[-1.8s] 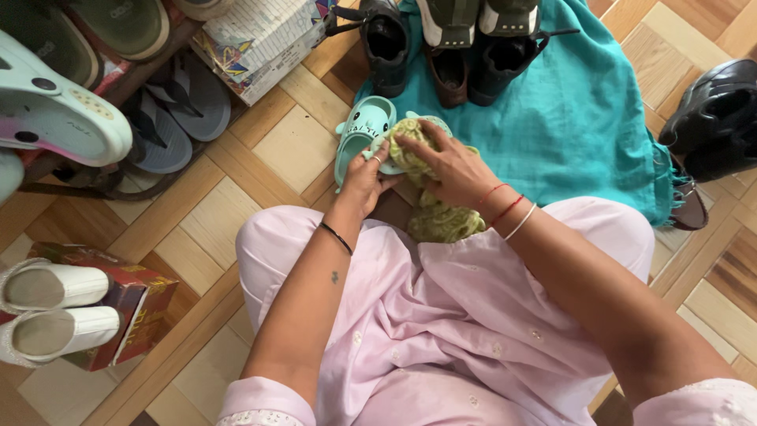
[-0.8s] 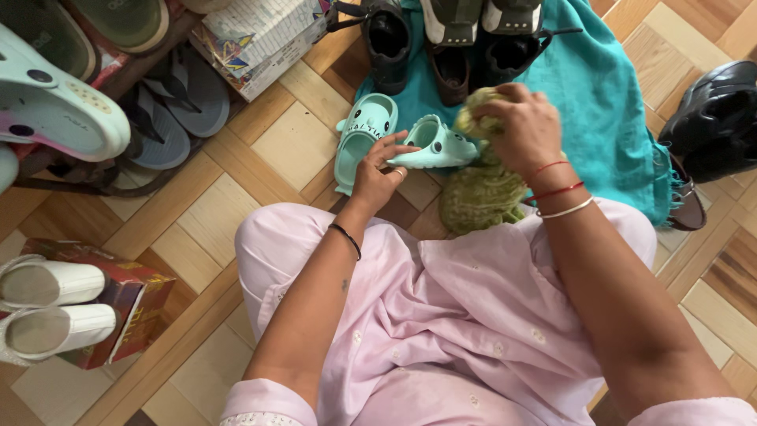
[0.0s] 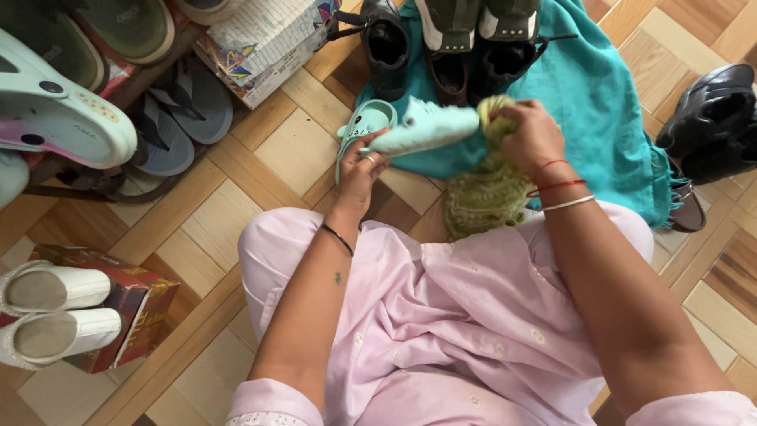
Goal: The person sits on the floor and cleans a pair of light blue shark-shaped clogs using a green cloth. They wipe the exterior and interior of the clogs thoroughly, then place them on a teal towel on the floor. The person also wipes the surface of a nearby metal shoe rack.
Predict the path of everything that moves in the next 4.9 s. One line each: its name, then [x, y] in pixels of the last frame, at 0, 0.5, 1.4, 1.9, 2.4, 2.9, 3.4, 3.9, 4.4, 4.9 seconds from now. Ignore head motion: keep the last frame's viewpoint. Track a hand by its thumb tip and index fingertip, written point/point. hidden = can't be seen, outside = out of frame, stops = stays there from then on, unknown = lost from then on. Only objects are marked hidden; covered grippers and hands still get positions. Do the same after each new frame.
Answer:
light blue shark clog: [423, 128] [415, 111] [441, 117] [410, 164] [386, 149] [375, 147] [371, 145] [365, 140] [362, 140] [403, 157]
green patterned cloth: [487, 183] [452, 182] [463, 192] [461, 209] [451, 194] [432, 177] [426, 202] [470, 192] [476, 199] [478, 204]
left hand: [380, 156]/[383, 133] [377, 141]/[382, 131] [436, 176]/[417, 123] [383, 142]/[396, 131] [349, 119]/[380, 115] [334, 123]/[379, 111] [344, 126]/[384, 118] [335, 123]/[365, 111] [327, 122]/[358, 109] [378, 131]/[389, 132]
right hand: [507, 135]/[493, 116] [461, 139]/[470, 98] [455, 132]/[454, 126] [430, 167]/[422, 163] [439, 138]/[434, 131] [416, 121]/[404, 115] [390, 154]/[390, 149] [435, 152]/[448, 153] [434, 163]/[444, 142] [445, 153]/[442, 142]

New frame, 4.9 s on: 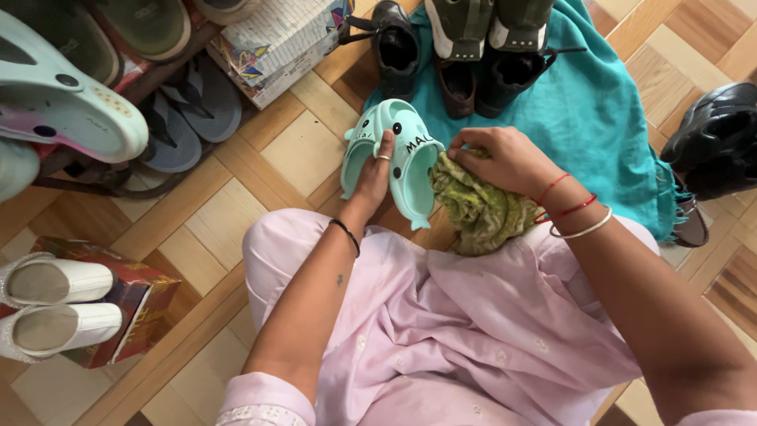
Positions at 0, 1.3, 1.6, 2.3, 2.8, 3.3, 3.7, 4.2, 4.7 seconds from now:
light blue shark clog: [408, 160] [425, 169] [424, 170] [433, 177] [431, 177] [426, 177] [432, 167] [440, 161] [423, 152]
light blue shark clog: [360, 154] [380, 153] [381, 154] [382, 147] [381, 144] [373, 151] [380, 152] [392, 157] [374, 146]
green patterned cloth: [483, 208] [473, 218] [472, 216] [491, 198] [518, 176] stops
left hand: [385, 133]/[394, 135] [370, 171]/[350, 151] [367, 169]/[349, 152] [423, 190]/[393, 164] [382, 164]/[359, 144] [373, 176]/[341, 158] [375, 172]/[359, 165] [388, 174]/[375, 165] [359, 160]/[347, 151]
right hand: [451, 156]/[448, 146] [442, 172]/[454, 164] [438, 173]/[455, 161] [499, 129]/[511, 128] [439, 195]/[457, 148] [441, 180]/[442, 141] [459, 164]/[449, 141] [458, 163]/[450, 141] [441, 153]/[436, 136]

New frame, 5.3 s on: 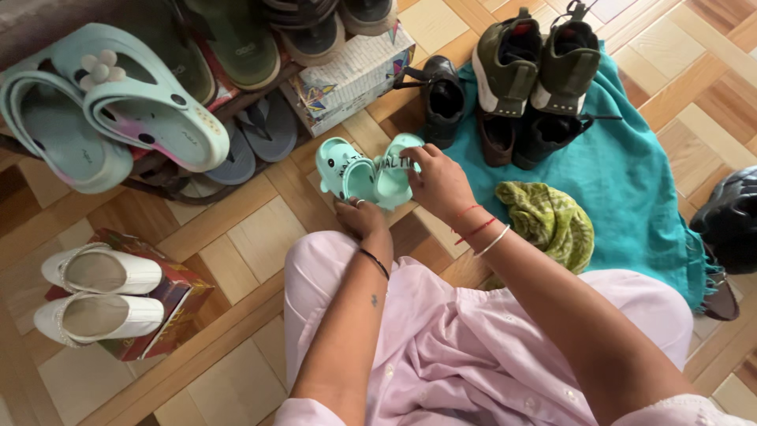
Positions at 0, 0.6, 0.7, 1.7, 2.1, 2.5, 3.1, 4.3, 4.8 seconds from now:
light blue shark clog: [397, 170] [397, 171] [397, 167] [419, 160] stops
light blue shark clog: [348, 173] [356, 175] [357, 174] [370, 177] stops
green patterned cloth: [546, 227] [546, 227] [546, 227] [526, 241] [531, 225] [526, 225] [567, 221] [546, 186] [539, 220]
olive green sneaker: [507, 64] [507, 64] [507, 64] [507, 64] [507, 64] [507, 64] [507, 64] [522, 53] [493, 111]
olive green sneaker: [567, 65] [567, 65] [567, 65] [567, 65] [567, 65] [567, 65] [567, 65] [592, 55] [570, 111]
left hand: [353, 199]/[341, 197] [356, 201]/[343, 197] [358, 201]/[346, 197] [495, 193]/[502, 171] [515, 170]/[518, 142] [501, 172]/[510, 142] [507, 139]/[515, 124] [517, 87]/[532, 71] [480, 171]/[494, 156]
right hand: [410, 173]/[404, 158] [420, 178]/[412, 161] [420, 179]/[413, 163] [535, 225]/[516, 199] [530, 182]/[553, 138] [529, 180]/[553, 126] [600, 161]/[598, 144] [569, 119]/[588, 89] [542, 190]/[561, 156]

